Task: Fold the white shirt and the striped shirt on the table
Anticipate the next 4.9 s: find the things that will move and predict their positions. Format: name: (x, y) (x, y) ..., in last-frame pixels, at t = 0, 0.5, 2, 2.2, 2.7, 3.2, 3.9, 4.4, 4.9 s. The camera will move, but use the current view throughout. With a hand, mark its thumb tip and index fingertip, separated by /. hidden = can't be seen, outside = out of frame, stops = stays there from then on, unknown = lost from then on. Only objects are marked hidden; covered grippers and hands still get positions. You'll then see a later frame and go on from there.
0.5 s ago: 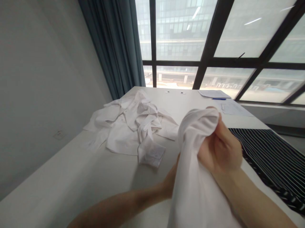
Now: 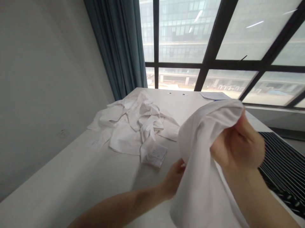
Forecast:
white shirt: (203, 165) (169, 168) (167, 169) (167, 170) (173, 168) (169, 163) (155, 160) (166, 101) (143, 126)
right hand: (244, 105)/(236, 108) (230, 119)/(230, 120) (189, 128)/(186, 129) (175, 152)/(172, 146) (230, 112)/(233, 113) (206, 129)/(203, 126) (157, 113)/(158, 117) outside (218, 115)/(221, 116)

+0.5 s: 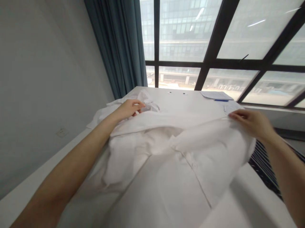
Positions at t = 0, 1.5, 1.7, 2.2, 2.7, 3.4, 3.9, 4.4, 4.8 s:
white shirt: (169, 168) (167, 169) (167, 170) (173, 167) (169, 163) (155, 159) (167, 100) (143, 126) (140, 122)
black shirt with white stripes: (267, 168) (267, 168) (267, 168) (267, 168) (267, 168) (267, 168) (267, 168) (267, 168) (272, 162)
left hand: (144, 106)/(143, 109) (139, 125)/(140, 125) (144, 134)/(145, 128) (150, 132)/(150, 127) (105, 126)/(109, 117) (161, 152)/(152, 132) (134, 91)/(135, 92) (132, 110)/(133, 106) (162, 139)/(164, 128)
right hand: (231, 119)/(231, 120) (190, 128)/(187, 129) (175, 151)/(172, 145) (231, 112)/(234, 113) (207, 129)/(203, 126) (158, 113)/(158, 117) outside (219, 115)/(222, 116) (229, 130)/(232, 133)

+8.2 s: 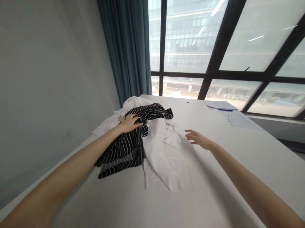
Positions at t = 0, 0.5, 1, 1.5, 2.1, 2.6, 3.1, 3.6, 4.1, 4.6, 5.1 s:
white shirt: (155, 139) (154, 138) (155, 138) (149, 135) (152, 131) (149, 132) (146, 133) stops
right hand: (184, 134)/(184, 131) (192, 167)/(187, 160) (198, 179)/(192, 170) (199, 180)/(192, 172) (167, 153)/(167, 145) (214, 165)/(208, 162) (212, 171)/(209, 162) stops

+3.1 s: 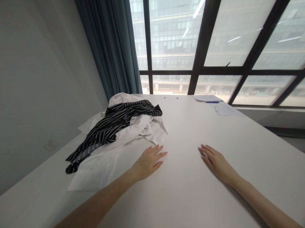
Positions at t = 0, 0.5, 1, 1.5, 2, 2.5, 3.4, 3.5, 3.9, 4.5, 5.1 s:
black shirt with white stripes: (113, 122) (113, 122) (113, 122) (113, 122) (113, 122) (113, 122) (113, 122) (113, 122) (119, 112) (117, 116) (137, 135)
left hand: (161, 160)/(167, 153) (158, 161)/(166, 156) (158, 160)/(167, 157) (158, 160)/(167, 157) (158, 160)/(167, 156) (158, 160)/(167, 156) (159, 161)/(168, 156) (158, 159)/(167, 154) (122, 103)/(120, 103) (141, 117)/(143, 118) (167, 164)/(164, 154)
right hand: (202, 156)/(198, 149) (202, 156)/(199, 149) (202, 156)/(198, 149) (202, 156)/(198, 149) (202, 156)/(198, 149) (202, 156)/(198, 149) (202, 156)/(199, 149) (202, 156)/(199, 149) (202, 155)/(198, 148) (186, 149)/(180, 141) (178, 141)/(173, 136)

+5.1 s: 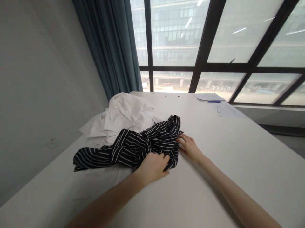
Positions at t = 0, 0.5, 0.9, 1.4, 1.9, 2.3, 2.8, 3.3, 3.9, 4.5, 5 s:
black shirt with white stripes: (141, 146) (140, 153) (145, 163) (144, 160) (147, 157) (152, 163) (151, 167) (151, 169) (153, 161) (160, 152) (167, 156)
left hand: (170, 171)/(167, 160) (184, 165)/(176, 140) (167, 138)/(166, 141) (153, 125)/(154, 125) (155, 125)/(155, 126) (159, 130)/(160, 132) (162, 137)/(162, 139) (165, 145)/(174, 140) (156, 150)/(161, 148) (139, 139)/(139, 143) (145, 137)/(146, 134)
right hand: (180, 146)/(175, 141) (183, 139)/(184, 135) (180, 156)/(176, 134) (183, 149)/(178, 141) (194, 134)/(194, 138) (204, 140)/(204, 145) (186, 138)/(187, 141) (190, 147)/(183, 129) (195, 127)/(193, 129) (219, 124)/(218, 128) (221, 124)/(222, 127)

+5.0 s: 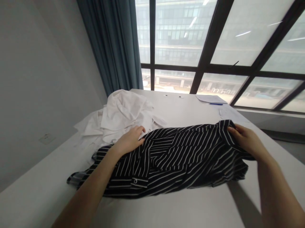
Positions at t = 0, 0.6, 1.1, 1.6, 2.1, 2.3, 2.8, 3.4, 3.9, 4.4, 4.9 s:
black shirt with white stripes: (167, 160) (165, 166) (163, 160) (150, 145) (149, 149) stops
left hand: (144, 138)/(146, 135) (148, 161)/(149, 157) (120, 135)/(118, 141) (108, 110)/(108, 111) (139, 121)/(141, 118) (143, 127)/(144, 121) (166, 147)/(168, 141) (163, 144)/(164, 138) stops
right hand: (227, 129)/(227, 132) (212, 144)/(211, 139) (217, 132)/(214, 128) (188, 109)/(187, 106) (180, 119)/(180, 113) (189, 120)/(189, 113) (201, 137)/(200, 137) (210, 129)/(209, 130) (217, 144)/(222, 149) (202, 149)/(199, 138) (218, 142)/(215, 138)

